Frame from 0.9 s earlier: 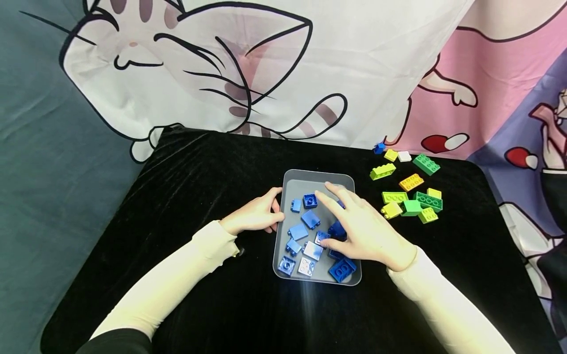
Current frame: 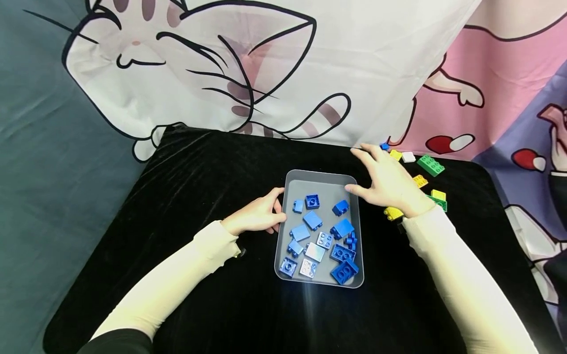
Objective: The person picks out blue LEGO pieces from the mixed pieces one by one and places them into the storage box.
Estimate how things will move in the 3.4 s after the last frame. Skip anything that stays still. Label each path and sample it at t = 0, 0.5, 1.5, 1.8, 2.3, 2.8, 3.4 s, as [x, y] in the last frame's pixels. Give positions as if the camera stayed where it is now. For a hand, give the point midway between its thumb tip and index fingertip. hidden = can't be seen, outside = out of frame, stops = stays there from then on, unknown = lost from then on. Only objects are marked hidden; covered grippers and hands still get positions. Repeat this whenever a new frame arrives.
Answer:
small dark blue LEGO brick: [384, 147] [383, 148] [382, 150] [379, 155] [378, 153] [358, 171] [331, 212]
right hand: [350, 168] [367, 152] [384, 151] [386, 156] [383, 154] [364, 172] [337, 206]

